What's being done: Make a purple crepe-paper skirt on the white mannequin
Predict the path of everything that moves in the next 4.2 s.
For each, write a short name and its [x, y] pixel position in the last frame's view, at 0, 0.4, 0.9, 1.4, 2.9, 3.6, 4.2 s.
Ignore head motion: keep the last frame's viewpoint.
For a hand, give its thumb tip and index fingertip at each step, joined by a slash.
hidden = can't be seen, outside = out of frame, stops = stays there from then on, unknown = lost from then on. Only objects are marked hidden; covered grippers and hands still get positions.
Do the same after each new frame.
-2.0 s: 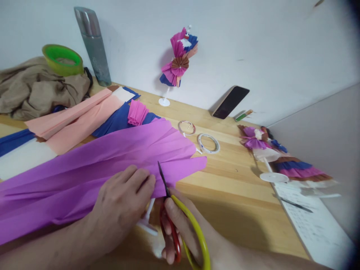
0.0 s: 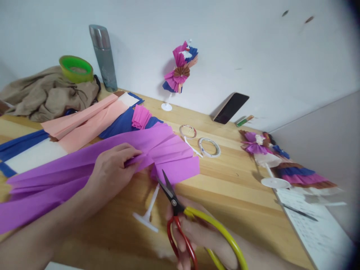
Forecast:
red and yellow scissors: [178, 209] [227, 167] [200, 158] [205, 156] [200, 136] stops
long purple crepe-paper sheet: [87, 169] [80, 169] [77, 168] hidden [108, 161] [110, 161] [111, 160]
left hand: [142, 156]/[143, 159] [128, 137]/[131, 127] [135, 136]/[134, 132] unknown
right hand: [181, 223]/[169, 221] [210, 174]/[212, 166] [185, 166]/[195, 158] [191, 163]/[194, 153] [202, 142]/[186, 137] [197, 146]/[186, 139] [196, 144]/[190, 137]

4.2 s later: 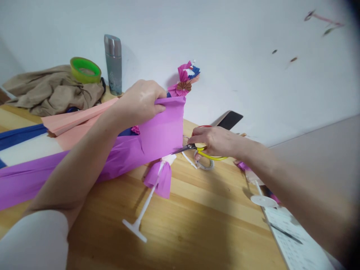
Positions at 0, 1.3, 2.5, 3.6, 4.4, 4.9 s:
red and yellow scissors: [194, 147] [201, 150] [204, 149] [195, 146] [189, 149] [187, 151]
right hand: [192, 154]/[187, 147] [201, 158]/[192, 151] [201, 157]/[201, 152] [196, 151]/[192, 146] [187, 154]/[188, 150] [185, 158]/[185, 152]

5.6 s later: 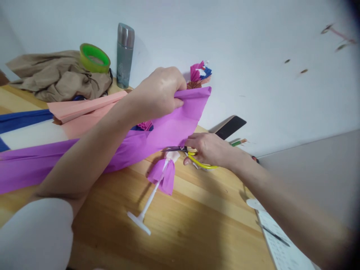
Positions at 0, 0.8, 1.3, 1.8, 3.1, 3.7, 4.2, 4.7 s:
red and yellow scissors: [186, 150] [189, 149] [188, 150] [185, 151] [183, 153] [179, 154] [180, 153] [176, 157]
left hand: [176, 102]/[172, 109] [176, 110]/[168, 108] [170, 127]/[168, 123] [178, 129]/[180, 127] [177, 128]/[175, 129] [181, 131]/[181, 129] [177, 127]/[177, 127] [176, 125]/[172, 126]
right hand: [182, 158]/[185, 152] [185, 156]/[186, 150] [185, 158]/[184, 150] [181, 160]/[180, 151] [181, 159]/[179, 152] [175, 156]/[173, 152] [175, 159]/[177, 154] [170, 160]/[171, 154]

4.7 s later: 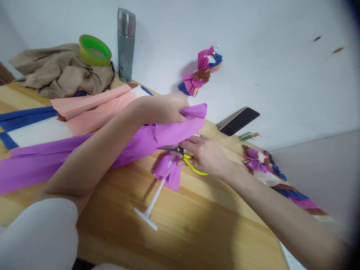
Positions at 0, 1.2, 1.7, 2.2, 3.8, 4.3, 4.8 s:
red and yellow scissors: [182, 152] [177, 154] [186, 157] [210, 190] stops
long purple crepe-paper sheet: [124, 152] [117, 154] [117, 150] [74, 155] [102, 111] [58, 140] hidden
small purple crepe-paper piece: hidden hidden hidden [218, 153] [236, 152] [228, 153] [226, 154]
left hand: [183, 119]/[178, 120] [181, 117]/[181, 115] [178, 105]/[174, 108] [210, 140]/[199, 144] [88, 93]/[80, 84] [58, 100]/[47, 89] unknown
right hand: [176, 156]/[177, 149] [167, 160]/[169, 147] [177, 162]/[182, 155] [223, 203]/[206, 180] [253, 146]/[253, 146] [244, 147]/[241, 143] [239, 147]/[239, 144]

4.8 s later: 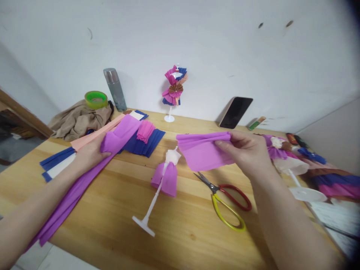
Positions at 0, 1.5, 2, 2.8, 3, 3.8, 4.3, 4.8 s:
small purple crepe-paper piece: [205, 151] [181, 159] [178, 156] [180, 159] [180, 161] [186, 156] [178, 145] [176, 149]
right hand: [214, 141]/[213, 139] [188, 150]/[188, 151] [189, 149]/[189, 146] [186, 153]/[189, 150] [185, 154]/[190, 151] [205, 139]/[209, 140] [207, 144]/[209, 143] [202, 147]/[190, 140]

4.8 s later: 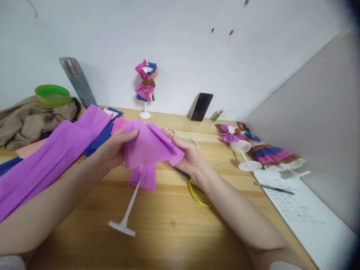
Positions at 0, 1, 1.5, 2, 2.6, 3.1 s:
small purple crepe-paper piece: [150, 143] [152, 138] [150, 137] [142, 142] [146, 143] [147, 147]
left hand: [142, 131]/[147, 130] [131, 122]/[136, 128] [132, 127]/[131, 127] unknown
right hand: [173, 138]/[162, 133] [173, 143]/[171, 135] unknown

